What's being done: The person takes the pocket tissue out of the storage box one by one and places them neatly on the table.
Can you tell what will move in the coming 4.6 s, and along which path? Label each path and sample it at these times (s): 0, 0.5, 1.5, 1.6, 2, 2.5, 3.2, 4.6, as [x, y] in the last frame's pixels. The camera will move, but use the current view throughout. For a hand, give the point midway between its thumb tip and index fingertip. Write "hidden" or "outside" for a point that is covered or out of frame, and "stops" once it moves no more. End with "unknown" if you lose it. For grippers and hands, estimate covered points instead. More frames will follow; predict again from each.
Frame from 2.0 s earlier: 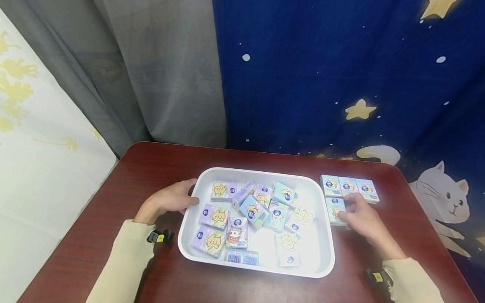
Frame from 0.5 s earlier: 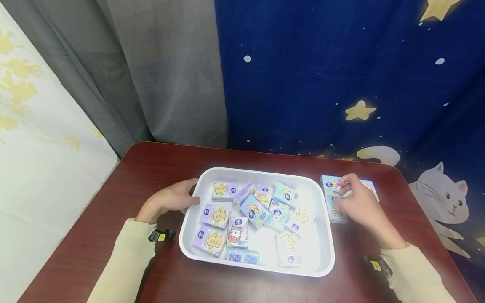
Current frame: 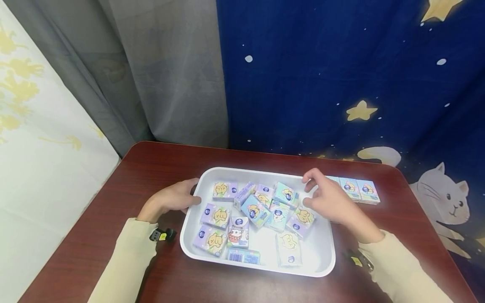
light blue tissue pack: [255, 210] [255, 210] [255, 211] [255, 211] [263, 208] [288, 198] [335, 188] [388, 187]
right hand: [299, 192] [268, 198] [249, 207] [250, 207] [261, 202] [283, 191] [330, 180] [389, 178]

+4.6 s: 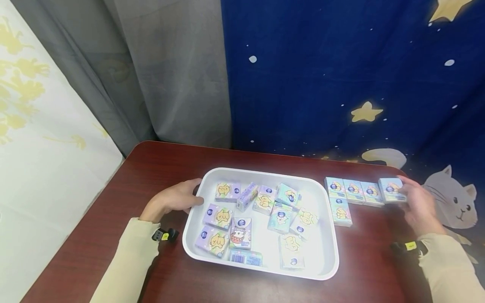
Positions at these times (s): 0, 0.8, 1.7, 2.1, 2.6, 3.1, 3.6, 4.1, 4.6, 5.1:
right hand: [394, 180] [399, 189] [399, 195] [400, 193] [376, 178] [327, 179] [281, 210] [239, 256] [229, 270] [235, 262]

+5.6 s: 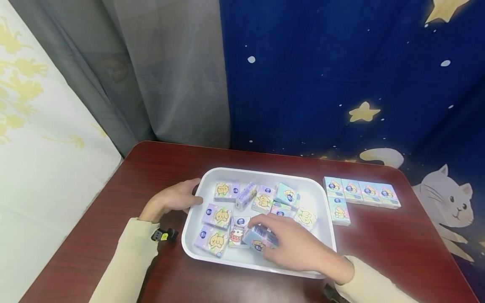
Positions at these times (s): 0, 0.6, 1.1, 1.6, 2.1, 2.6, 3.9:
light blue tissue pack: [260, 241] [278, 231] [291, 224] [323, 217] [355, 211] [365, 216] [358, 213]
right hand: [251, 239] [270, 224] [291, 216] [324, 209] [354, 204] [371, 208] [364, 211]

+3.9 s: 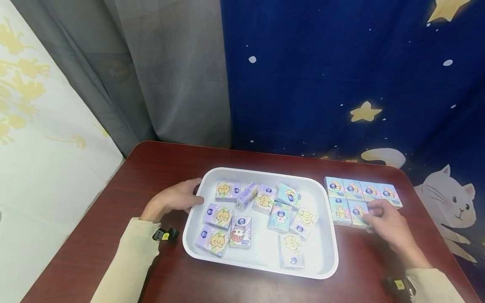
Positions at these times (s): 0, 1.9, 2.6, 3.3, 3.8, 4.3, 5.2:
light blue tissue pack: [289, 195] [287, 196] [284, 198] [284, 205] [286, 206] [293, 201] [317, 196]
right hand: [366, 211] [285, 193] [278, 198] [278, 204] [281, 201] [285, 194] [313, 187]

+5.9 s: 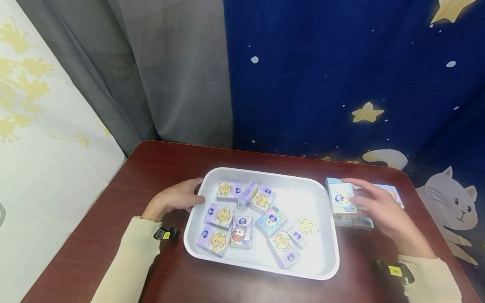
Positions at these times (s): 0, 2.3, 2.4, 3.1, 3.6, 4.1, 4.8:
light blue tissue pack: [343, 198] hidden [386, 218] stops

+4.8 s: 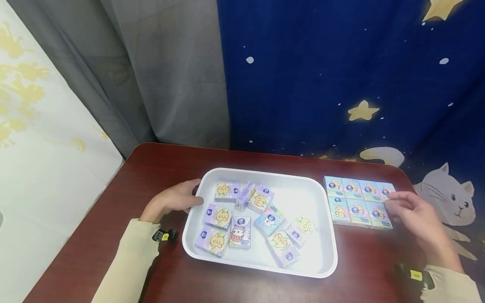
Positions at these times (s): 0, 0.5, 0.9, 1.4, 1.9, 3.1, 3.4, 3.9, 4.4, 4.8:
light blue tissue pack with white cartoon: [270, 221] [270, 221] [270, 221] [269, 224] [268, 225] [273, 219] [276, 212] [283, 207] [299, 201] [312, 198]
right hand: [385, 200] [341, 192] [286, 204] [265, 230] [262, 232] [264, 214] [269, 207] [278, 201] [296, 194] [310, 191]

